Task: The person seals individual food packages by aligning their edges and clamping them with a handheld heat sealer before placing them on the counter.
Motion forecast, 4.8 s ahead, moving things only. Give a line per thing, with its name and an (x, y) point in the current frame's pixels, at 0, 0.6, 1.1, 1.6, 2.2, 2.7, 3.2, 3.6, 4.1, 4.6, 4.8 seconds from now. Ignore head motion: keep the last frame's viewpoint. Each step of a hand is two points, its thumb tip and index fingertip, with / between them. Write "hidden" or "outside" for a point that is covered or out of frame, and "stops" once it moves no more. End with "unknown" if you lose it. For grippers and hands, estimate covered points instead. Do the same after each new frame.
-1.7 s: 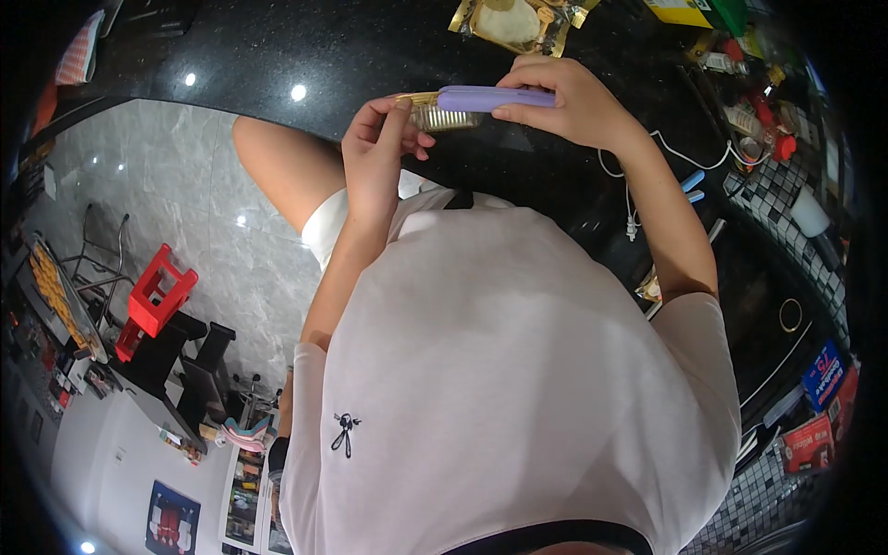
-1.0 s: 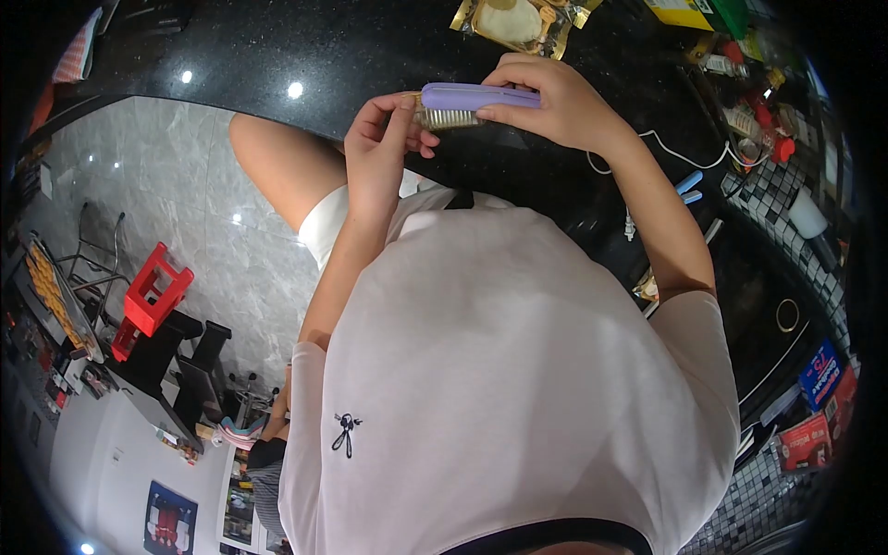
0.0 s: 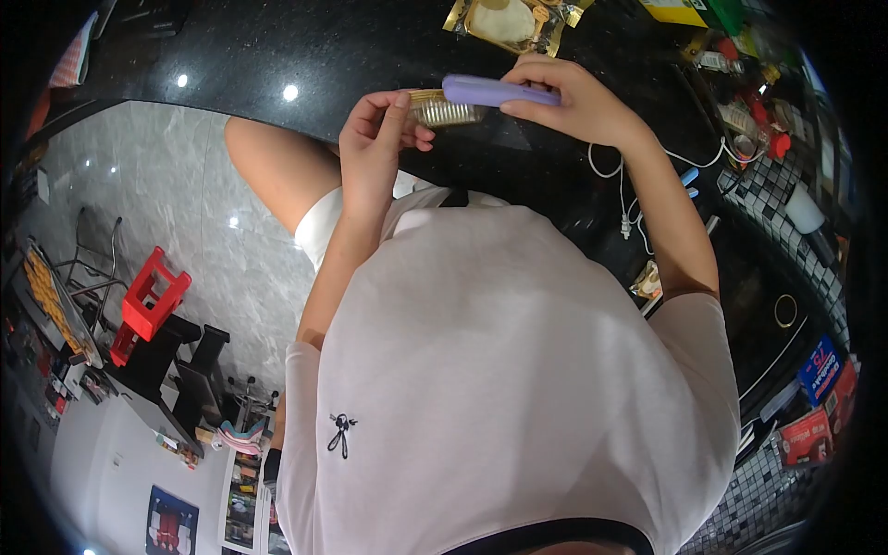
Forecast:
purple heat sealer: (501, 93) (488, 90) (536, 75) (560, 114) (526, 96) (482, 92) (519, 73) (500, 90) (514, 90) (497, 87) (525, 64)
gold cake package with orange sticker: (444, 108) (444, 108) (350, 100) (412, 116) (442, 113) (444, 121) (451, 111) (452, 114) (457, 114) (449, 111) (431, 111)
left hand: (403, 95)/(410, 99) (397, 96)/(406, 99) (399, 122)/(395, 117) (374, 61)/(349, 58) (402, 76)/(407, 78) (408, 85)/(413, 82) (419, 86)/(426, 89) (420, 87)/(427, 89) (426, 91)/(432, 91) (420, 89)/(426, 89) (403, 92)/(408, 92)
right hand: (511, 112)/(504, 89) (500, 108)/(495, 81) (539, 105)/(541, 74) (557, 135)/(565, 116) (530, 127)/(530, 88) (491, 109)/(493, 83) (527, 100)/(522, 75) (506, 104)/(511, 88) (523, 115)/(519, 83) (503, 106)/(504, 82) (530, 87)/(525, 67)

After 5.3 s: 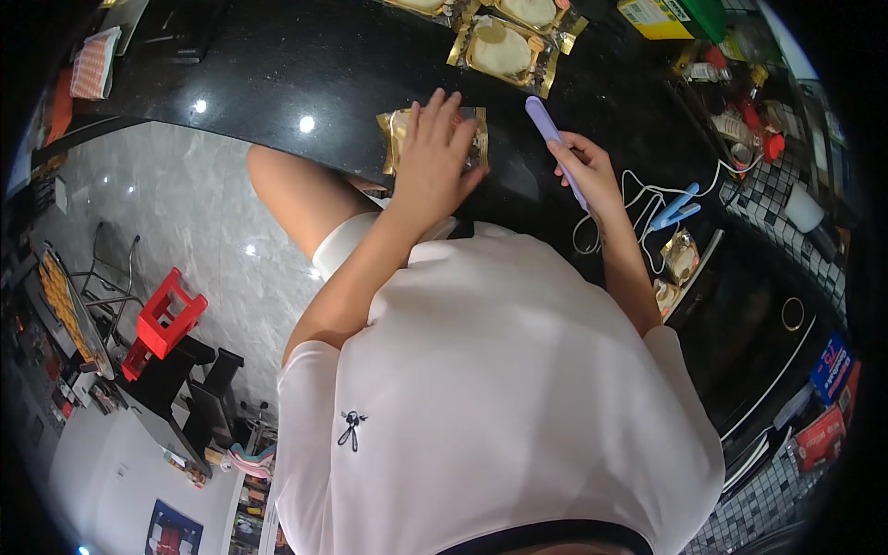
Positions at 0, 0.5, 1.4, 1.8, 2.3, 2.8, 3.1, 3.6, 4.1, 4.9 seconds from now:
purple heat sealer: (554, 144) (547, 143) (506, 121) (473, 116) (500, 97) (475, 102) (477, 106) (481, 109) (538, 84) (629, 149)
gold cake package with orange sticker: (433, 142) (413, 128) (395, 146) (412, 138) (430, 122) (431, 128) (440, 128) (441, 130) (396, 104) (387, 94)
left hand: (478, 163)/(477, 121) (450, 151)/(455, 134) (364, 146)/(339, 129) (378, 125)/(362, 103) (396, 107)/(399, 103) (400, 110)/(404, 107) (407, 110)/(410, 108) (412, 111)/(418, 109) (363, 107)/(366, 103) (339, 107)/(343, 100)
right hand: (549, 143)/(548, 138) (541, 144)/(541, 136) (509, 150)/(509, 107) (483, 139)/(479, 97) (503, 119)/(505, 94) (485, 122)/(484, 93) (482, 124)/(486, 99) (491, 125)/(491, 99) (535, 112)/(543, 82) (466, 116)/(464, 115)

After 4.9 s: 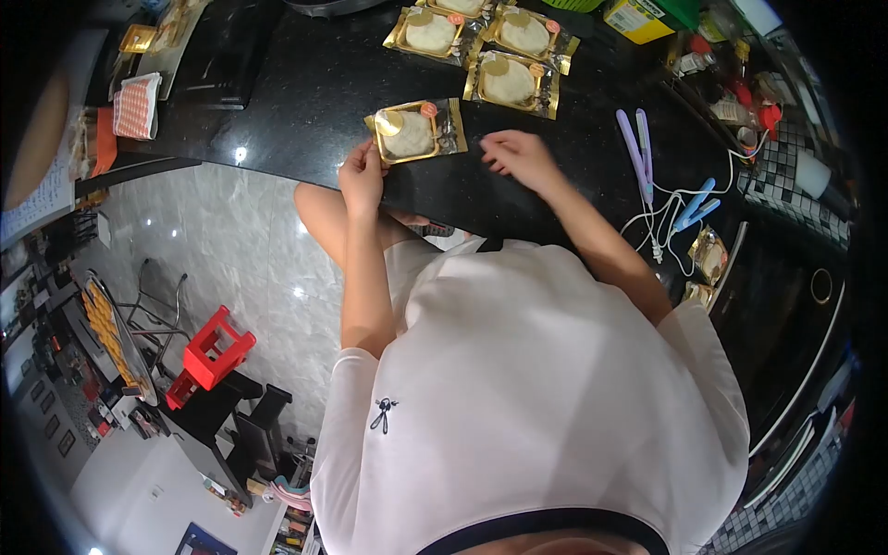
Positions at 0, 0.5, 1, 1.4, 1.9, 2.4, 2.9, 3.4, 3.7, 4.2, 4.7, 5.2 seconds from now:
gold cake package with orange sticker: (415, 132) (439, 171) (444, 167) (439, 167) (436, 165) (413, 118) (415, 79) (411, 56) stops
gold cake package with purple sticker: hidden hidden hidden hidden hidden hidden hidden outside outside outside outside (182, 44)
gold cake package with purple sticker: hidden hidden hidden hidden hidden hidden hidden outside outside outside outside (189, 5)
left hand: (374, 146)/(377, 140) (416, 216)/(428, 227) (411, 148)/(418, 146) (408, 148)/(413, 149) (403, 137)/(412, 138) (365, 149)/(347, 147) (391, 91)/(391, 88) (349, 123)/(321, 105) (337, 128)/(314, 109) (222, 119)/(220, 114) (221, 118)/(218, 113) (223, 117)/(226, 113)
right hand: (485, 144)/(484, 144) (450, 135)/(451, 136) (455, 131)/(451, 131) (448, 131)/(443, 134) (451, 128)/(447, 132) (455, 136)/(452, 137) (491, 137)/(479, 139) (397, 186)/(412, 164) (373, 167)/(389, 158) outside outside (179, 18)/(183, 18)

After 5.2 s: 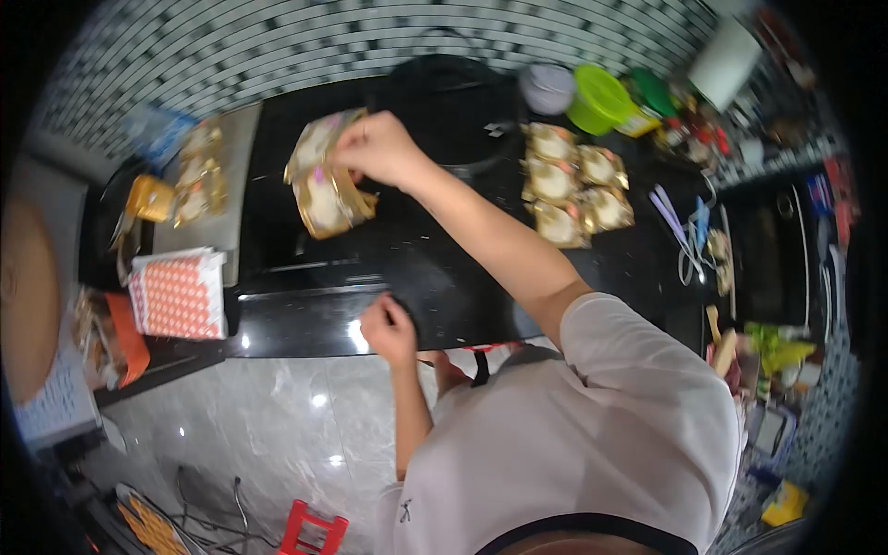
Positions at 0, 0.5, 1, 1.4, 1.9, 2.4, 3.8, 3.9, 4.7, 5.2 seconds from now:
gold cake package with purple sticker: (332, 201) (638, 299) (665, 279) stops
gold cake package with purple sticker: (319, 144) (615, 278) (657, 242) stops
small gold cake package with orange sticker: (198, 198) (198, 198) (198, 198) (198, 198) (193, 205) (210, 210) (563, 265) stops
gold cake package with orange sticker: (200, 169) (200, 169) (200, 169) (200, 169) (199, 169) (218, 154) (604, 253) (604, 253) (596, 282) (578, 288)
gold cake package with orange sticker: (203, 140) (203, 140) (203, 140) (203, 140) (201, 139) (244, 139) (613, 281) (613, 281) (613, 281) (597, 289)
left hand: (388, 299)/(387, 295) (417, 301)/(402, 295) (423, 292)/(402, 291) (336, 314)/(331, 310) (211, 206)/(220, 221) (186, 212)/(199, 210) (602, 282)/(595, 290) (606, 285)/(597, 292) (600, 318)/(599, 319) (567, 332)/(566, 333)
right hand: (333, 159)/(336, 161) (647, 281)/(646, 278) (665, 193)/(664, 190) (245, 137)/(253, 139) (205, 141)/(210, 140) (213, 116)/(219, 117) (677, 227)/(672, 224) (681, 228)/(675, 229) (662, 259)/(655, 258) (625, 293)/(609, 282)

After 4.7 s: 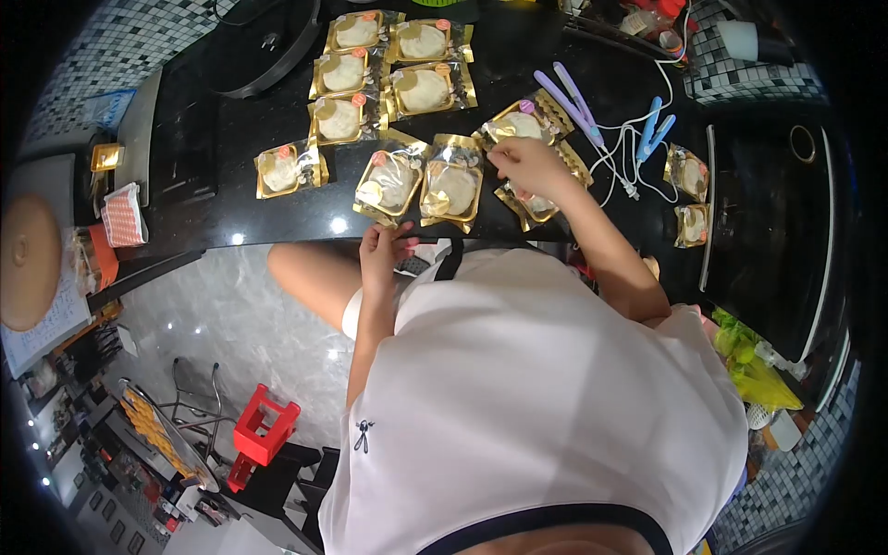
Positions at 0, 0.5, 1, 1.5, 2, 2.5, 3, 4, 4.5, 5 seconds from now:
gold cake package with purple sticker: (538, 203) (538, 203) (544, 189) (563, 189) (532, 171) (496, 164) (501, 153) (510, 161) (518, 151) (521, 145)
gold cake package with purple sticker: (523, 126) (523, 126) (525, 130) (528, 135) (453, 149) (445, 129) stops
gold cake package with orange sticker: (390, 180) (337, 188) (324, 188) stops
gold cake package with orange sticker: (451, 185) (386, 190) (376, 181) stops
left hand: (388, 225)/(394, 227) (345, 238)/(351, 238) (505, 165)/(496, 121) (540, 169)/(532, 114) (465, 190)/(449, 123) (476, 122)/(461, 122) (480, 136)/(474, 131) (484, 162)/(482, 152) (494, 144)/(491, 139) (495, 138)/(491, 134)
right hand: (494, 153)/(498, 153) (407, 196)/(415, 182) (585, 174)/(586, 180) (608, 188)/(605, 184) (575, 162)/(569, 157) (533, 138)/(532, 137) (533, 147)/(535, 143) (545, 161)/(542, 156) (552, 143)/(547, 137) (554, 143)/(549, 139)

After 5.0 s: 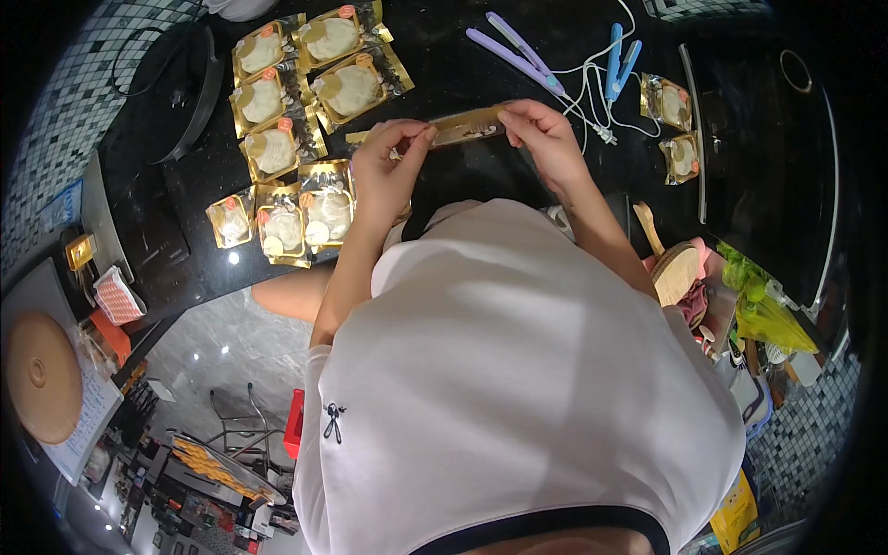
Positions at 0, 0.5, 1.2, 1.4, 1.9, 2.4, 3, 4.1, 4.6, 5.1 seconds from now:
purple heat sealer: (518, 54) (518, 54) (518, 54) (518, 54) (512, 46) (519, 110) (513, 114) (509, 113) (505, 110) (515, 98)
left hand: (430, 134)/(426, 130) (422, 127)/(426, 132) (422, 126)/(424, 130) (421, 125)/(425, 129) (421, 116)/(426, 123) (423, 119)/(427, 127) (428, 118)/(431, 127) (430, 115)/(436, 121) (432, 111)/(437, 119) (430, 104)/(436, 113)
right hand: (502, 117)/(495, 112) (492, 113)/(483, 112) (490, 113)/(485, 113) (488, 112)/(483, 110) (511, 59)/(532, 39) (534, 134)/(525, 102) (533, 135)/(522, 111) (526, 131)/(519, 109) (519, 123)/(515, 113) (531, 113)/(524, 101)

